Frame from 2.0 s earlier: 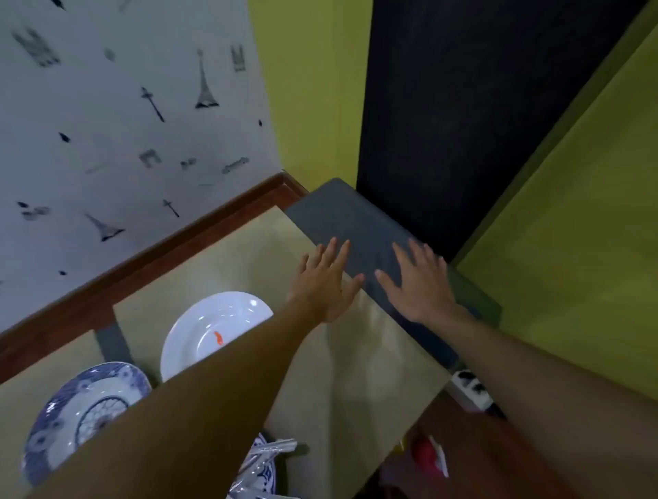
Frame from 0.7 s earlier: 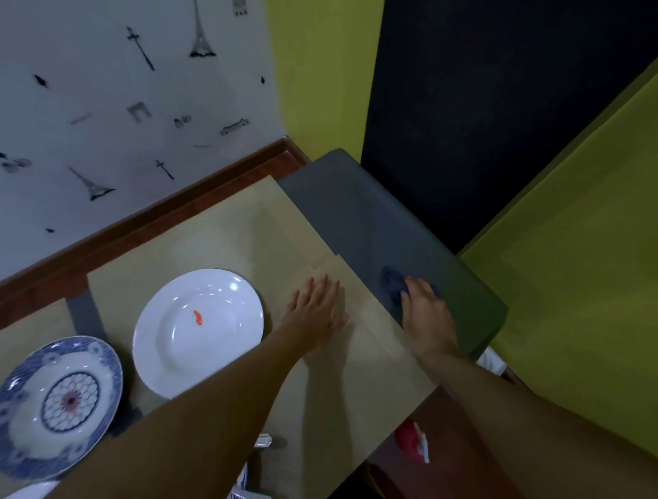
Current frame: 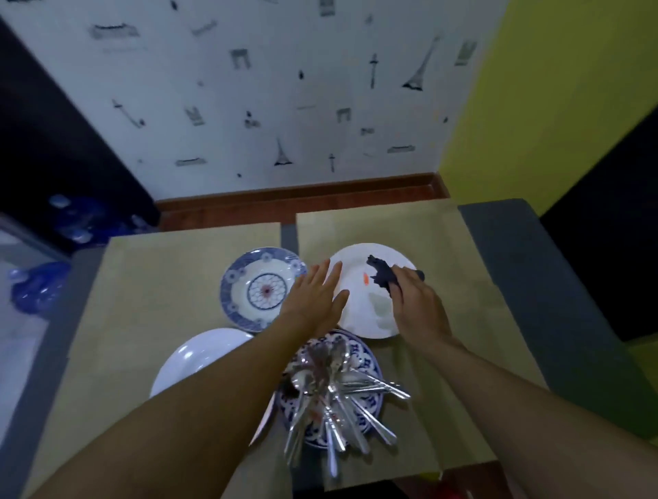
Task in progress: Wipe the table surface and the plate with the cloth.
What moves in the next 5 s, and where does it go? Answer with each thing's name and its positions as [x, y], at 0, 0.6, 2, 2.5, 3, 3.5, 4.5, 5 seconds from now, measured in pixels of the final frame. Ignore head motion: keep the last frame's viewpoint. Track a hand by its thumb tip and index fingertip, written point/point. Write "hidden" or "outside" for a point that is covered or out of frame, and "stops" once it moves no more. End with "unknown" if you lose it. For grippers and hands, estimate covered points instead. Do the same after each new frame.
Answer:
dark blue cloth: [387, 274] [243, 320] [98, 281] [69, 276] [78, 287] [143, 231] [104, 276] [92, 322]
large white plate: [211, 389] [211, 389] [116, 282] [49, 266] [70, 286] [71, 299] [71, 304] [61, 323]
left hand: [346, 288]/[338, 259] [199, 363]/[183, 332] [32, 282]/[14, 251] outside outside outside [9, 275]/outside [12, 296]/[11, 259]
right hand: [395, 282]/[391, 271] [248, 330]/[253, 313] [85, 323]/[90, 278] [66, 306]/[61, 275] [59, 312]/[72, 277] [148, 252]/[146, 219] [110, 292]/[104, 255] [100, 345]/[82, 309]

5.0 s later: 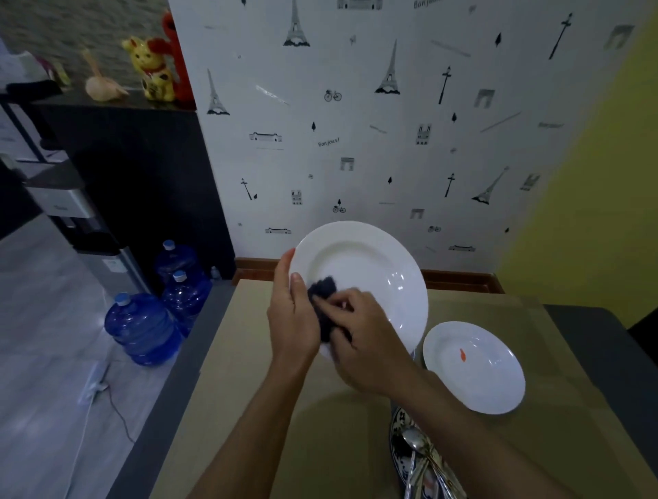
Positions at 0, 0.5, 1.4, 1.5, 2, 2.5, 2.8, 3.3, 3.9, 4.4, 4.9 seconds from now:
dark blue cloth: [325, 306] [338, 264] [364, 281] [344, 281] [328, 286] [374, 324] [372, 345] [371, 352] [395, 342] [411, 344] [397, 314]
large white plate: [358, 294] [374, 276] [349, 271] [355, 276] [357, 282] [339, 330] [326, 383] [331, 426] stops
blue floral patterned dish: [412, 324] [412, 324] [412, 324] [412, 324] [412, 324] [412, 324] [412, 324] [412, 324] [385, 290] [389, 279] [379, 254]
left hand: [295, 273]/[295, 249] [308, 254]/[308, 227] [291, 248]/[289, 223] [297, 252]/[295, 226] [293, 257]/[294, 233] [292, 305]/[287, 285] [278, 358]/[280, 341] [284, 398]/[285, 383] [354, 336]/[340, 321] [352, 325]/[349, 309] [338, 295]/[333, 271]
right hand: [333, 323]/[315, 295] [340, 282]/[332, 251] [365, 297]/[360, 267] [353, 298]/[341, 266] [339, 305]/[315, 281] [383, 312]/[365, 308] [382, 335]/[364, 323] [381, 346]/[362, 335] [407, 337]/[393, 326] [422, 338]/[410, 326] [409, 312]/[399, 297]

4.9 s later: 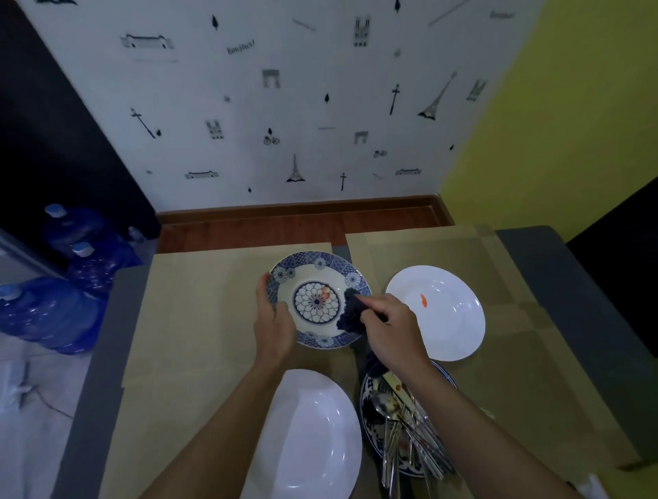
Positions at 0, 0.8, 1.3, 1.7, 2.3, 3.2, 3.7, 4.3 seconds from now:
dark blue cloth: [354, 314] [359, 266] [334, 305] [354, 244] [325, 308] [333, 307] [323, 337] [377, 274]
blue floral patterned dish: [319, 299] [337, 315] [357, 321] [388, 329] [365, 319] [370, 326] [362, 321] [355, 309]
left hand: [279, 301]/[269, 270] [269, 283]/[266, 250] [276, 284]/[273, 247] [303, 286]/[302, 251] [284, 284]/[287, 251] [291, 291]/[297, 260] [279, 287]/[289, 258] [287, 274]/[294, 245]
right hand: [367, 309]/[352, 293] [363, 285]/[361, 251] [347, 318]/[330, 288] [360, 284]/[360, 223] [343, 329]/[311, 291] [353, 328]/[322, 283] [344, 350]/[302, 314] [361, 315]/[377, 253]

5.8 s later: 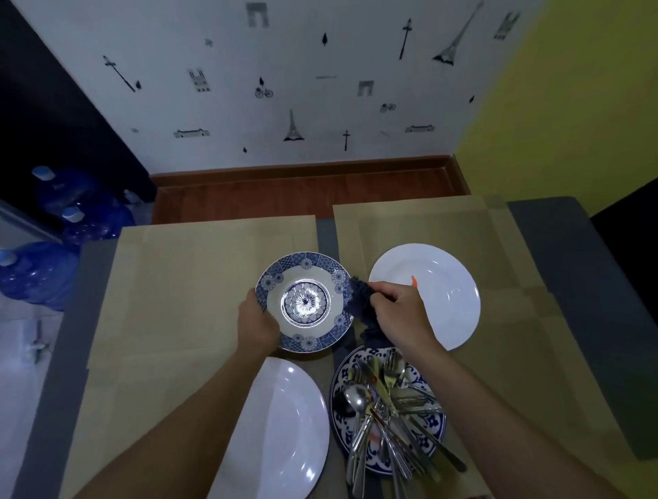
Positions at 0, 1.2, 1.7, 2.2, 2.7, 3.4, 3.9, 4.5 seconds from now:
dark blue cloth: [364, 307] [460, 320] [475, 279] [349, 280] [334, 284] [335, 290] [365, 301] [343, 278]
smaller white plate: [426, 296] [428, 294] [422, 269] [402, 296] [383, 333] [368, 319] [343, 313] [378, 340]
left hand: [266, 312]/[263, 298] [391, 286]/[384, 266] [361, 257]/[349, 218] [302, 263]/[300, 226] [279, 289]/[279, 247] [266, 274]/[263, 231] [240, 268]/[241, 228] [272, 283]/[273, 238]
right hand: [378, 296]/[355, 290] [474, 315]/[453, 298] [492, 284]/[476, 249] [346, 309]/[328, 255] [329, 307]/[328, 248] [342, 312]/[335, 254] [378, 310]/[377, 307] [346, 275]/[347, 240]

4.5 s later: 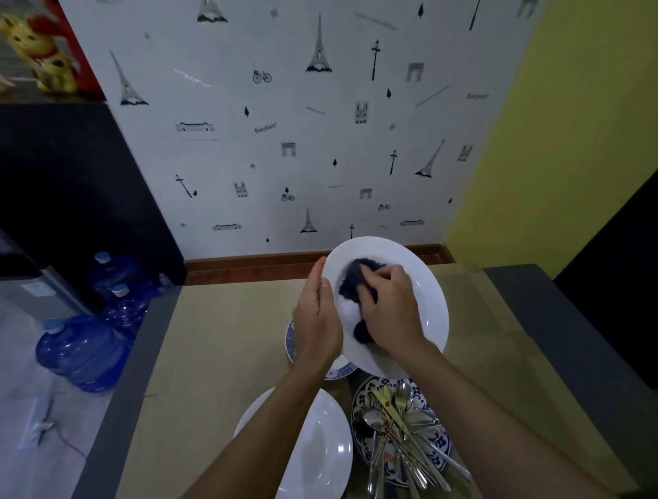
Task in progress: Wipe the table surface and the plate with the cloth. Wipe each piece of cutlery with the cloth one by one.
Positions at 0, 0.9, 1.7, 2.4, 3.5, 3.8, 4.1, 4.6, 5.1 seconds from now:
dark blue cloth: [360, 288] [345, 319] [386, 312] [419, 336] [444, 341] [434, 355] [431, 375] [432, 393] [433, 393]
smaller white plate: [383, 306] [372, 310] [384, 300] [408, 312] [416, 325] stops
silver spoon: [374, 448] [374, 448] [374, 448] [374, 448] [374, 448] [374, 448] [376, 441] [371, 438] [375, 426]
left hand: [321, 278]/[321, 256] [309, 280]/[312, 260] [332, 271]/[331, 253] [368, 283]/[364, 272] [384, 344]/[387, 346] [391, 374]/[384, 380] [387, 429]/[385, 430] [374, 439]/[371, 443] [379, 435]/[377, 432]
right hand: [362, 284]/[362, 266] [354, 335]/[329, 300] [391, 324]/[386, 292] [434, 337]/[412, 332] [450, 332]/[433, 321] [443, 345]/[428, 333] [439, 362]/[424, 349] [440, 380]/[427, 368] [441, 382]/[427, 369]

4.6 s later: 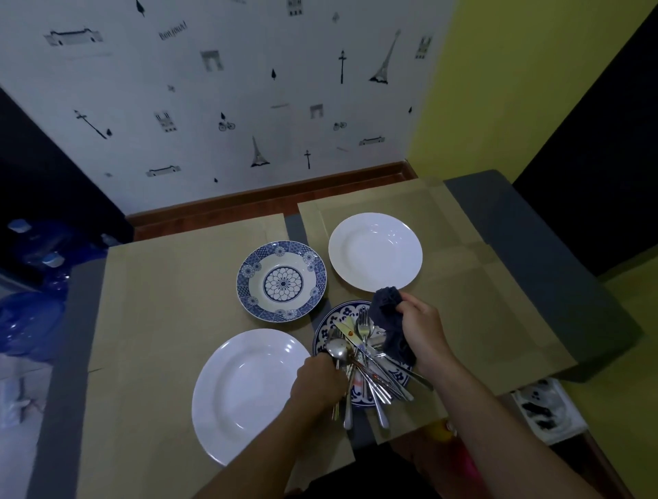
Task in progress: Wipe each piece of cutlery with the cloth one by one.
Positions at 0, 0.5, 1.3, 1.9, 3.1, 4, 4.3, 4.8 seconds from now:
dark blue cloth: [390, 321] [390, 320] [405, 319] [377, 320] [380, 286] [370, 292] [372, 286] [367, 298]
silver spoon: [337, 368] [340, 357] [339, 345] hidden [353, 295] [345, 286] [351, 305] [353, 288]
left hand: [338, 370]/[337, 374] [343, 366]/[341, 363] [353, 328]/[351, 337] [370, 317]/[376, 320] [358, 294]/[363, 295] [350, 287]/[354, 293] [360, 290]/[364, 300] [355, 288]/[363, 290]
right hand: [398, 307]/[383, 297] [399, 308]/[383, 298] [415, 306]/[397, 295] [362, 293]/[358, 292] [352, 276]/[361, 267] [357, 277]/[350, 275] [352, 259]/[356, 274] [352, 273]/[348, 273]

